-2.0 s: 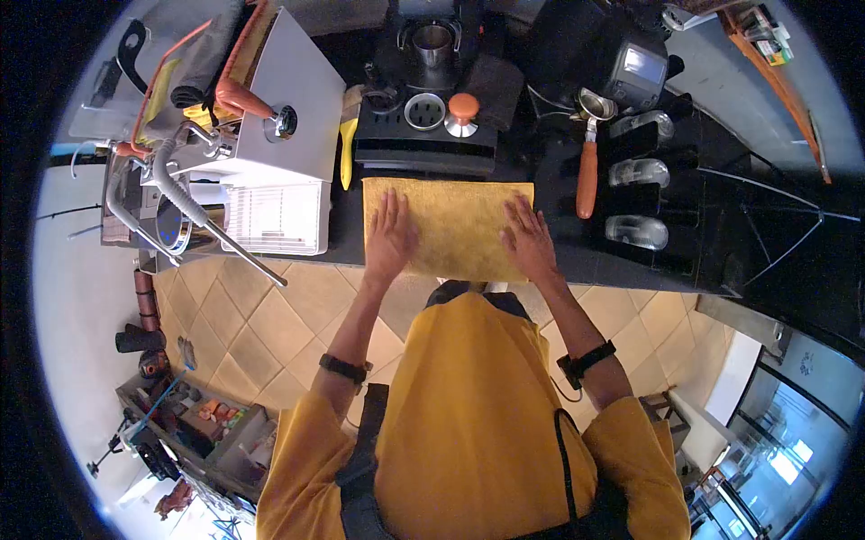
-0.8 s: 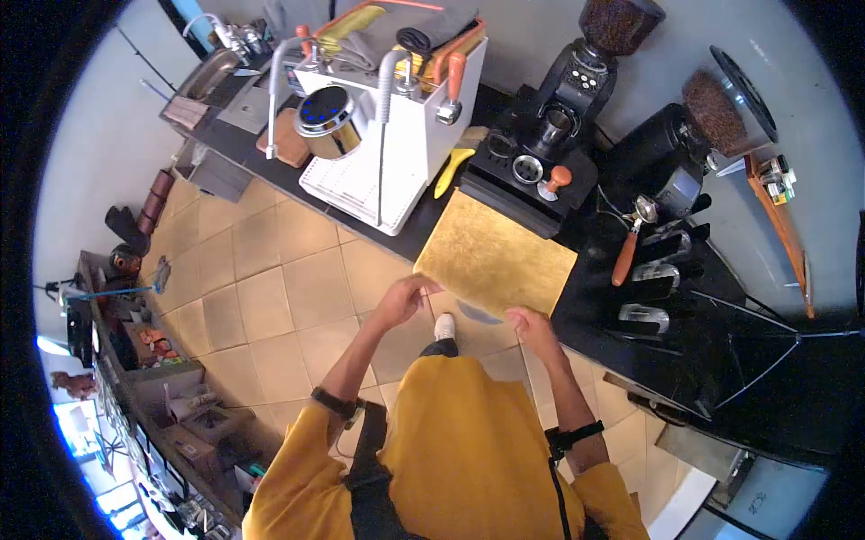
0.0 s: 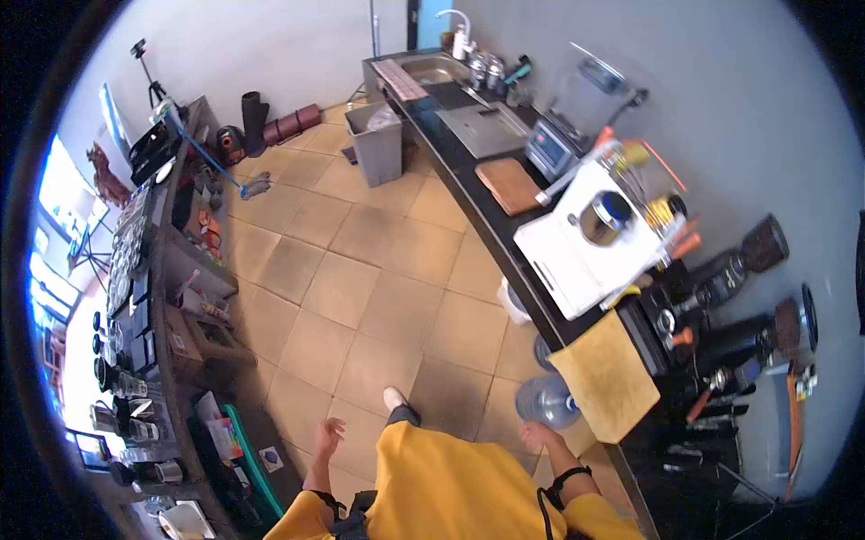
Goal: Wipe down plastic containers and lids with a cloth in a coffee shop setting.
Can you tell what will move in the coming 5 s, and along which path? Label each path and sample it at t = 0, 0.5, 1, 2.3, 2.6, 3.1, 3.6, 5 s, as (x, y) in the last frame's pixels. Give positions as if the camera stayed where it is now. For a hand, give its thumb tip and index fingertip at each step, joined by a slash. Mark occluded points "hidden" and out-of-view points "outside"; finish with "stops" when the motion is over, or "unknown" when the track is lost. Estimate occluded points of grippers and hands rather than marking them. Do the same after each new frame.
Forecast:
left hand: (336, 431)/(343, 424) (281, 324)/(287, 313) (273, 252)/(283, 244) (400, 47)/(401, 53) (420, 44)/(420, 50) (434, 46)/(436, 51) (441, 44)/(441, 46) (438, 39)/(443, 47)
right hand: (523, 436)/(518, 435) (455, 291)/(453, 292) (407, 154)/(403, 156) (446, 57)/(441, 52) (459, 53)/(464, 48) (469, 50)/(480, 44) (467, 49)/(473, 43) (447, 43)/(448, 51)

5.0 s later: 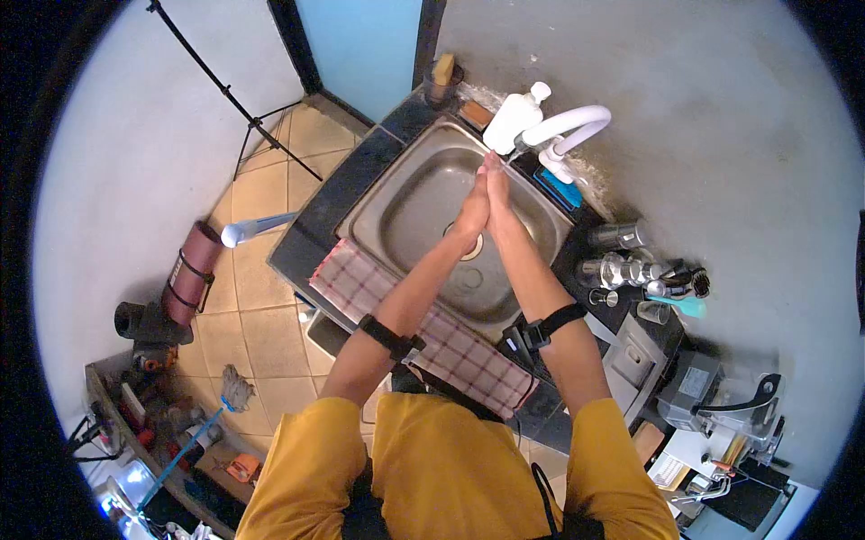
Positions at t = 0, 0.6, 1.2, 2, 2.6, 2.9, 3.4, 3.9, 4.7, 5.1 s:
left hand: (482, 168)/(488, 169) (474, 158)/(490, 168) (486, 151)/(506, 161) (489, 157)/(508, 173) (481, 153)/(502, 165) (473, 150)/(498, 159) (473, 160)/(498, 166) (460, 156)/(492, 162) (465, 155)/(496, 158) (468, 158)/(496, 162)
right hand: (496, 152)/(485, 155) (470, 152)/(470, 168) (499, 144)/(485, 155) (512, 150)/(490, 162) (497, 156)/(483, 168) (498, 152)/(484, 162) (475, 154)/(488, 173) (498, 142)/(483, 170) (471, 150)/(469, 169) (471, 159)/(486, 176)

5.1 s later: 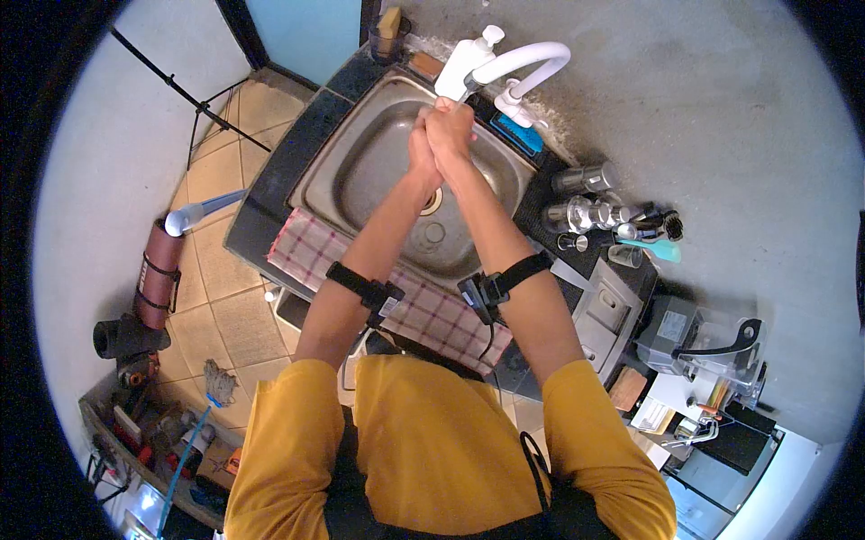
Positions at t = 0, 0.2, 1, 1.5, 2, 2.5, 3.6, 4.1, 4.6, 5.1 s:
left hand: (418, 108)/(449, 110) (421, 112)/(448, 115) (432, 116)/(448, 127) (462, 95)/(462, 127) (473, 106)/(460, 121) (468, 90)/(458, 116) (503, 169)/(499, 161) (521, 190)/(518, 190) (467, 181)/(471, 158) (460, 196)/(466, 172)
right hand: (422, 109)/(438, 124) (439, 87)/(432, 119) (446, 86)/(446, 115) (498, 126)/(497, 128) (506, 131)/(509, 128) (505, 128)/(517, 120) (461, 147)/(470, 132) (483, 177)/(497, 155) (481, 212)/(485, 196) (472, 207)/(483, 180)

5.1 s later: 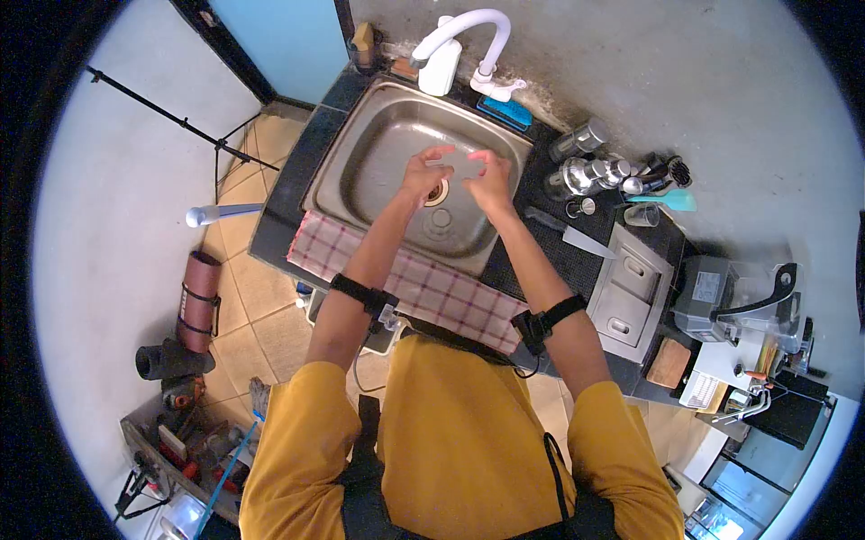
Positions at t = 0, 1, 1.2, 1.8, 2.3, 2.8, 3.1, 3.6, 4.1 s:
left hand: (452, 175)/(454, 152) (447, 173)/(449, 153) (451, 172)/(452, 154) (443, 167)/(441, 156) (445, 167)/(439, 155) (448, 164)/(441, 151) (451, 167)/(444, 154) (455, 163)/(443, 152) (460, 156)/(457, 162)
right hand: (464, 183)/(470, 156) (465, 183)/(483, 142) (465, 180)/(484, 139) (461, 178)/(489, 141) (466, 184)/(492, 147) (462, 186)/(473, 155) (463, 182)/(481, 159) (463, 182)/(470, 178) (468, 178)/(475, 182)

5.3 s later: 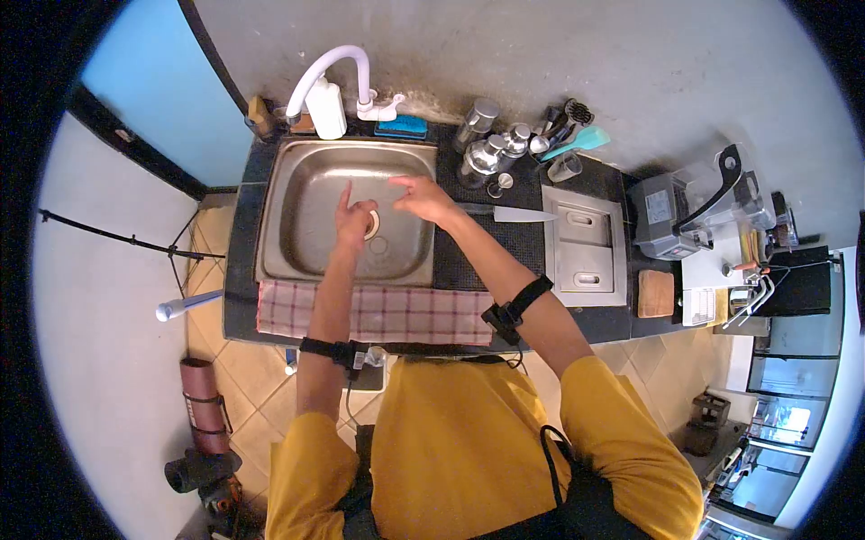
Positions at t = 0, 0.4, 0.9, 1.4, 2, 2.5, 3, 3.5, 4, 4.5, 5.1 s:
left hand: (376, 206)/(357, 185) (396, 227)/(382, 202) (443, 320)/(445, 307) outside outside outside outside outside outside outside outside
right hand: (389, 215)/(386, 190) (419, 242)/(404, 200) (471, 298)/(446, 284) (428, 488)/(423, 484) outside outside outside outside outside outside outside

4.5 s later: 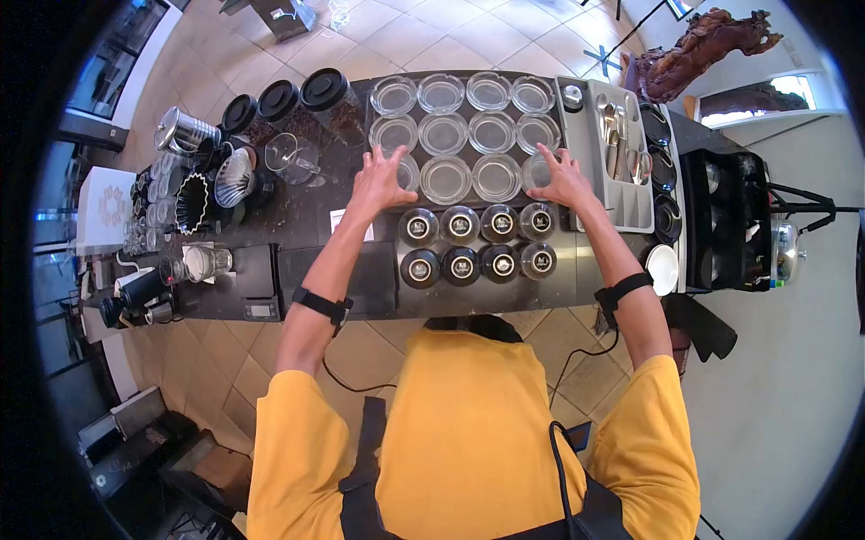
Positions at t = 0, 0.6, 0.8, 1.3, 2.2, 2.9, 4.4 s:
clear round plastic container: (397, 174) (317, 228) (317, 310) (395, 509) outside outside outside
clear round plastic container: (541, 174) (604, 159) (591, 212) (466, 405) outside outside outside
left hand: (409, 198)/(403, 146) (308, 256)/(307, 181) (306, 355)/(296, 265) (412, 539)/(360, 503) outside outside outside
right hand: (532, 196)/(539, 144) (586, 178)/(609, 130) (605, 240)/(602, 168) (488, 442)/(433, 380) outside outside outside

